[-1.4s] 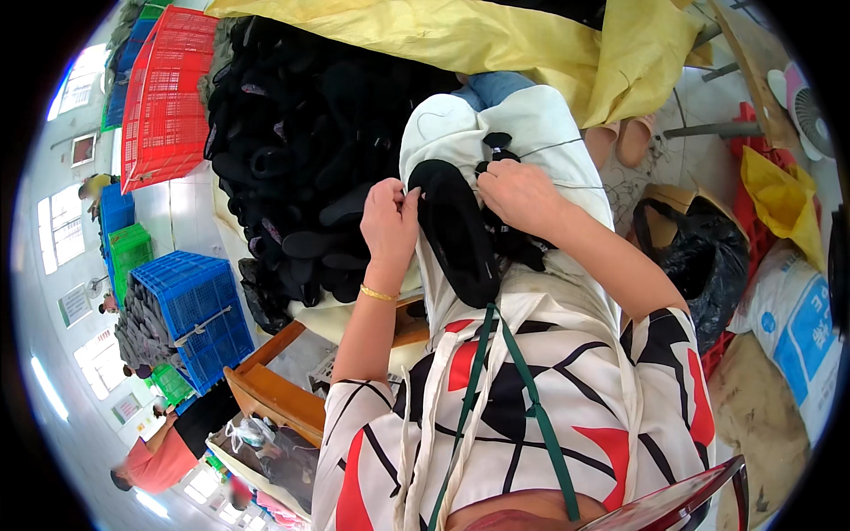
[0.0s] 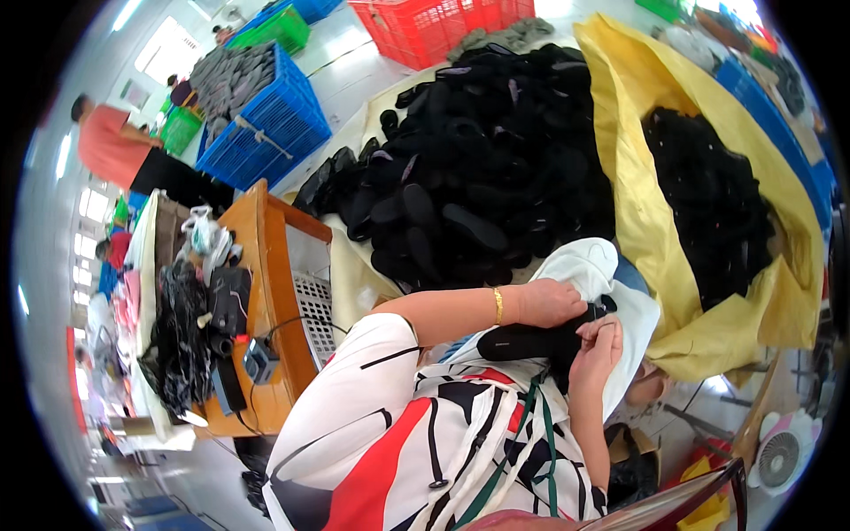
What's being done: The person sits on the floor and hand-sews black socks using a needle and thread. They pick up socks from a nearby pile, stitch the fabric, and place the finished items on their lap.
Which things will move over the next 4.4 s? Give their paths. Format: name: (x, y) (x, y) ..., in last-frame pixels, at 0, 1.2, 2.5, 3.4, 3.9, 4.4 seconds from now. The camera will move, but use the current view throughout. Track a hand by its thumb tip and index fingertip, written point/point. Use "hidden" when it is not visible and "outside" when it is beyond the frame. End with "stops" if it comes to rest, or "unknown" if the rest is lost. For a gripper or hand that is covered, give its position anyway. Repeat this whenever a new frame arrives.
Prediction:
black slipper sock with bow: (538, 342) (539, 363) (537, 361) (535, 360) (531, 359) (539, 366)
sewing needle with black thread: (592, 323) (628, 414) (610, 378) (666, 529) outside (579, 381)
left hand: (566, 316)/(573, 309) (571, 361)/(555, 356) (559, 338)/(556, 341) (563, 351)/(565, 338) (563, 344)/(553, 331) (564, 356)/(546, 356)
right hand: (604, 319)/(596, 330) (627, 416)/(636, 411) (628, 373)/(622, 374) (671, 530)/(667, 529) outside (578, 387)/(584, 383)

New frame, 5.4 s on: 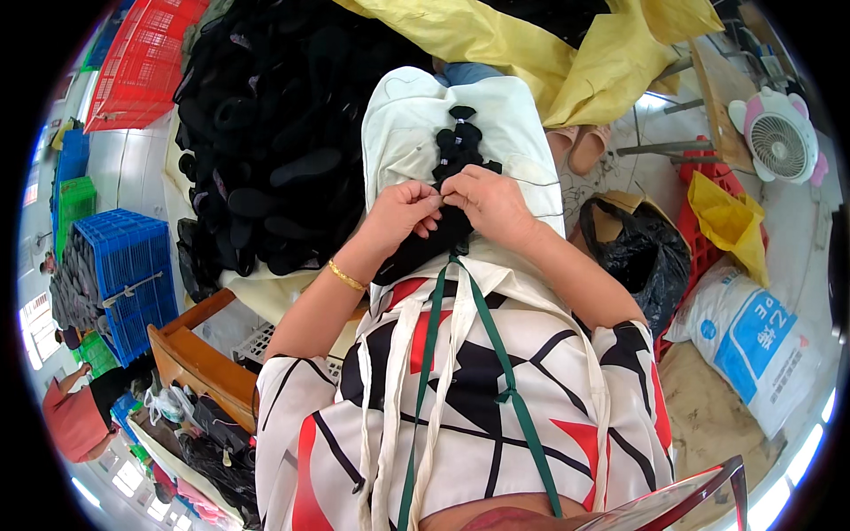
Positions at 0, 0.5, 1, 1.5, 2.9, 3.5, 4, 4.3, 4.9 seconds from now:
black slipper sock with bow: (425, 242) (444, 224) (453, 226) (439, 223) (432, 231) stops
metal thread snips on green ribbon: hidden hidden hidden hidden (464, 252) (488, 248) (488, 195) (475, 195) (473, 194)
sewing needle with black thread: (441, 196) (644, 155) hidden hidden hidden hidden hidden hidden hidden
left hand: (437, 198)/(440, 203) (447, 208)/(440, 206) (445, 207)/(438, 206) (452, 193)/(447, 193) (445, 181)/(440, 183) (445, 178)/(445, 184) (449, 183)/(449, 188) stops
right hand: (454, 199)/(451, 196) (656, 156)/(658, 164) (748, 240)/(746, 246) (642, 179)/(646, 173) (473, 212)/(490, 199) (513, 260)/(511, 254) (481, 204)/(484, 200) (471, 205)/(489, 196) (464, 204)/(484, 199)

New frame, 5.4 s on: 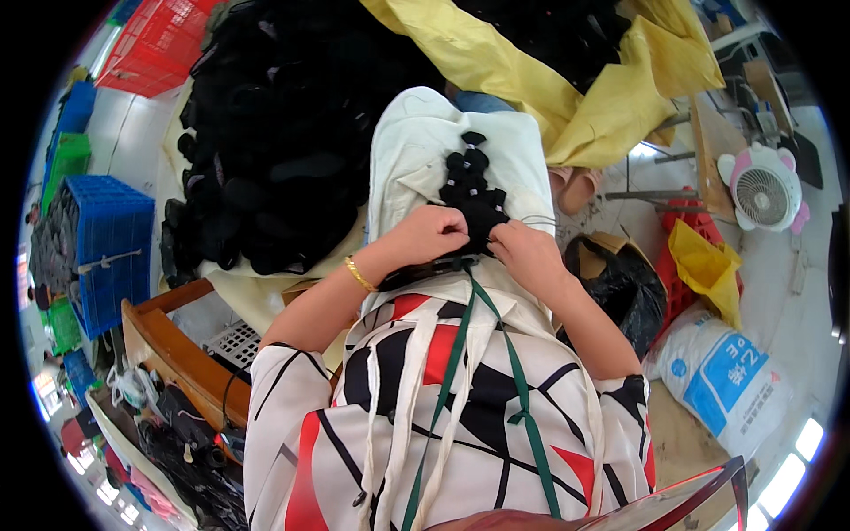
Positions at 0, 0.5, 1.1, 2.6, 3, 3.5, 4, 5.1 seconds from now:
black slipper sock with bow: (440, 248) (453, 240) (430, 221) (429, 240) (432, 206) (520, 33) hidden hidden
sewing needle with black thread: hidden (622, 230) hidden (466, 209) hidden hidden hidden (589, 234)
left hand: (464, 236)/(460, 235) (455, 241)/(443, 235) (434, 250)/(434, 243) (451, 239)/(448, 241) (440, 222)/(421, 230) (390, 199)/(397, 203) (480, 215)/(487, 182) (465, 139)/(461, 130)
right hand: (494, 248)/(501, 242) (630, 228)/(629, 236) (495, 223)/(497, 210) (468, 215)/(472, 221) (487, 221)/(482, 226) (564, 92)/(541, 99) (496, 197)/(482, 213) (596, 229)/(592, 228)

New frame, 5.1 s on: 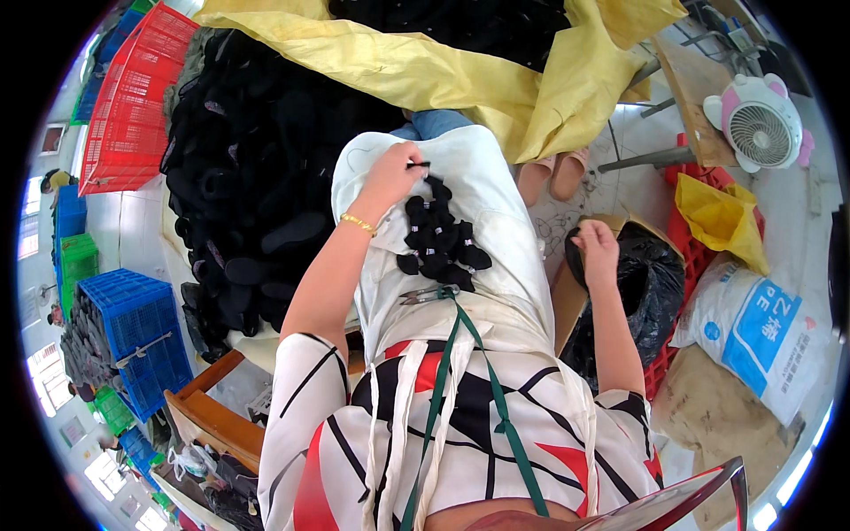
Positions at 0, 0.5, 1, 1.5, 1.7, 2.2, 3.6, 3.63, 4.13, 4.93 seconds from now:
sewing needle with black thread: (579, 231) (442, 219) (454, 243) (438, 275) (438, 276) (437, 279) (439, 284) (439, 284) (433, 289) (424, 299)
small black fabric bow: (418, 165) (408, 236) (422, 263) (427, 280) (428, 281) (429, 285) (436, 291) (436, 291) (423, 290) (417, 285)
left hand: (423, 173)/(415, 165) (409, 253)/(411, 240) (424, 271)/(426, 255) (421, 286)/(426, 268) (423, 288)/(428, 270) (427, 293)/(430, 275) (430, 297)/(431, 283) (430, 297)/(431, 283) (419, 295)/(419, 282) (428, 282)/(425, 270)
right hand: (585, 224)/(581, 224) (446, 221)/(442, 224) (456, 244)/(451, 242) (455, 278)/(446, 273) (456, 281)/(446, 274) (451, 284)/(442, 283) (453, 289)/(441, 287) (453, 289)/(440, 287) (434, 280)/(424, 281) (432, 324)/(425, 321)

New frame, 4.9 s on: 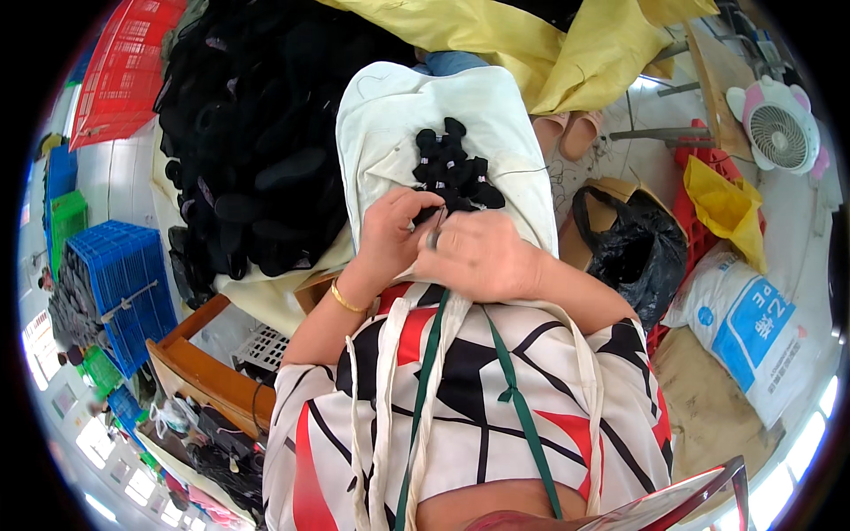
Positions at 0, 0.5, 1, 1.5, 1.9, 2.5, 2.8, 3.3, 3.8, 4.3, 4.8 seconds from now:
black slipper sock: hidden hidden hidden (270, 255) (270, 242) (273, 206) (324, 237) (370, 178) (389, 158) (436, 165) (429, 169)
sewing needle with black thread: (437, 228) (736, 200) (529, 160) (459, 149) (439, 140) (454, 151) (483, 160) (469, 142) hidden hidden hidden
small black fabric bow: (428, 215) (373, 187) (382, 187) hidden hidden hidden hidden hidden hidden hidden hidden
left hand: (439, 214)/(437, 200) (357, 193)/(358, 188) (397, 188)/(396, 181) (322, 187)/(323, 186) (276, 227)/(262, 230) (334, 233)/(307, 221) (367, 227)/(357, 232) (378, 187)/(378, 185) (382, 179)/(388, 174) (407, 173)/(408, 173) (393, 169)/(392, 170)
right hand: (443, 258)/(437, 252) (749, 208)/(746, 214) (541, 167)/(539, 154) (461, 153)/(458, 148) (442, 142)/(441, 140) (456, 155)/(453, 153) (486, 162)/(483, 161) (470, 150)/(464, 141) (421, 192)/(418, 177) (421, 192)/(424, 189) (721, 163)/(719, 161)

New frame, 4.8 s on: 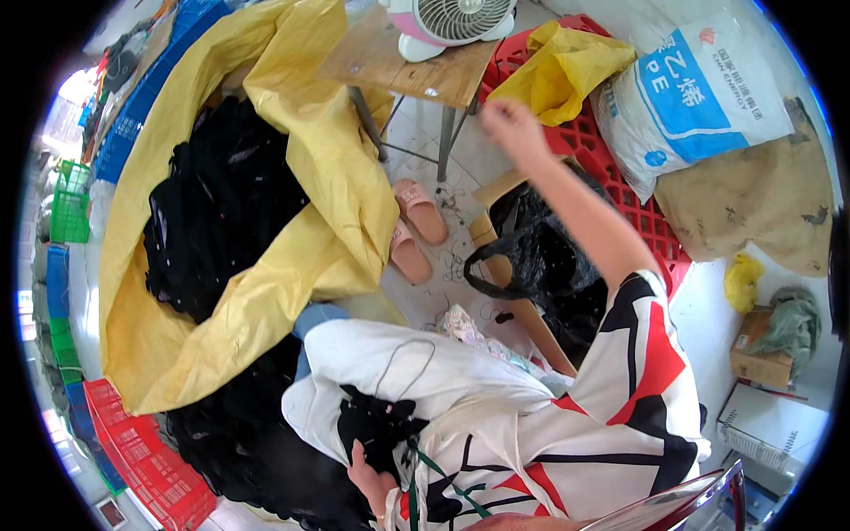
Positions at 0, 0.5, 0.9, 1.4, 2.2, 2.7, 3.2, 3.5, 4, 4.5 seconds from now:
black slipper sock: (364, 439) (364, 434) (359, 443) (362, 434) (359, 427) (353, 470) (348, 472) stops
sewing needle with black thread: hidden hidden hidden hidden hidden (376, 446) (376, 420) (372, 428) (375, 436) (376, 439)
pink and white desk fan: (449, 16) (454, 10) (426, 4) (421, 13) stops
right hand: (484, 116)/(483, 113) (498, 25)/(504, 15) (464, 57)/(475, 43) (494, 28)/(490, 19) (486, 94)/(485, 87) (383, 435)/(377, 429) (385, 421)/(389, 419) (382, 430)/(388, 428) (384, 436)/(384, 435) (380, 438)/(383, 438)

